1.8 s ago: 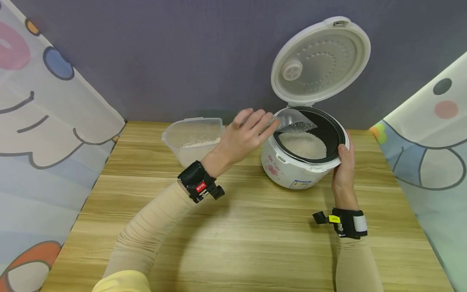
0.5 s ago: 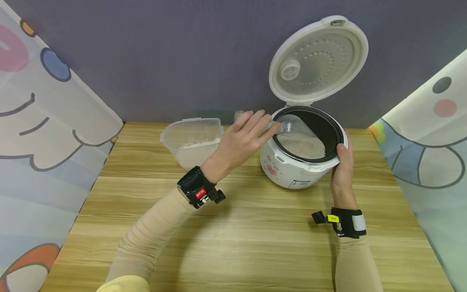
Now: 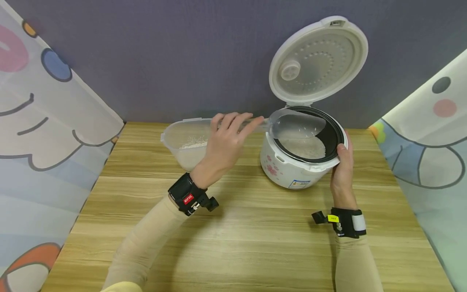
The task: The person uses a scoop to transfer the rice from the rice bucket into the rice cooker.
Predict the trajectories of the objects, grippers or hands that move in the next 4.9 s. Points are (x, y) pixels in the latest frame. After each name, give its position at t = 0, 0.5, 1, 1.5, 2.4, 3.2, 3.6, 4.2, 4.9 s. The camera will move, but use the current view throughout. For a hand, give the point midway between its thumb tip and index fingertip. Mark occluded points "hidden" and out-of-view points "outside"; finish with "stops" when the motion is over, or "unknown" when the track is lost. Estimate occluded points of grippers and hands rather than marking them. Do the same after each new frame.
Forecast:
clear plastic scoop: (282, 124) (254, 120) (215, 122) (185, 132) (175, 133) (182, 140) (184, 142) (189, 141) (189, 140)
left hand: (252, 119) (226, 126) (186, 130) (155, 139) (144, 129) (165, 135) (170, 137) (176, 136) (170, 136)

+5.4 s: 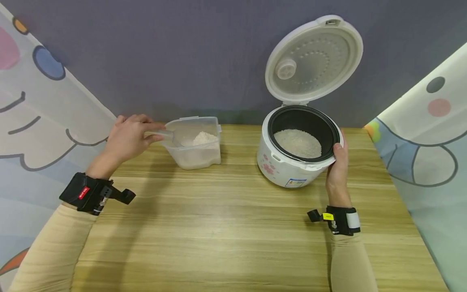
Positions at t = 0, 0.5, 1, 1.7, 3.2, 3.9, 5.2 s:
clear plastic scoop: (182, 137) (177, 135) (176, 133) (178, 124) (276, 116) (282, 121) (287, 121)
left hand: (158, 133) (145, 135) (145, 138) (148, 134) (254, 116) (267, 116) (268, 127)

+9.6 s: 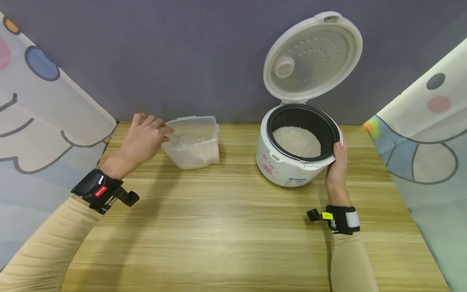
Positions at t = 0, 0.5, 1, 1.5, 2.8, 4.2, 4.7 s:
clear plastic scoop: (180, 140) (182, 139) (180, 138) (177, 134) (172, 131) (263, 114) (276, 112)
left hand: (164, 134) (163, 133) (157, 132) (145, 134) (139, 137) (237, 108) (261, 105)

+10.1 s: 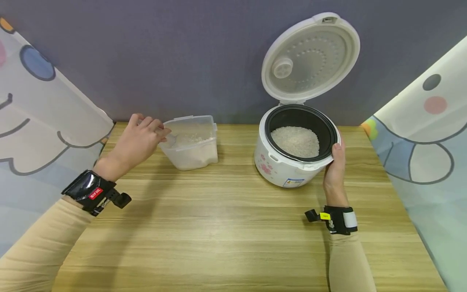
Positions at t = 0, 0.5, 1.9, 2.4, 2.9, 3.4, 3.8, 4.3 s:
clear plastic scoop: (177, 140) (181, 140) (177, 135) (175, 134) (175, 133) (172, 134) (173, 130) (199, 123)
left hand: (161, 133) (161, 132) (146, 132) (141, 133) (140, 136) (139, 137) (140, 135) (165, 126)

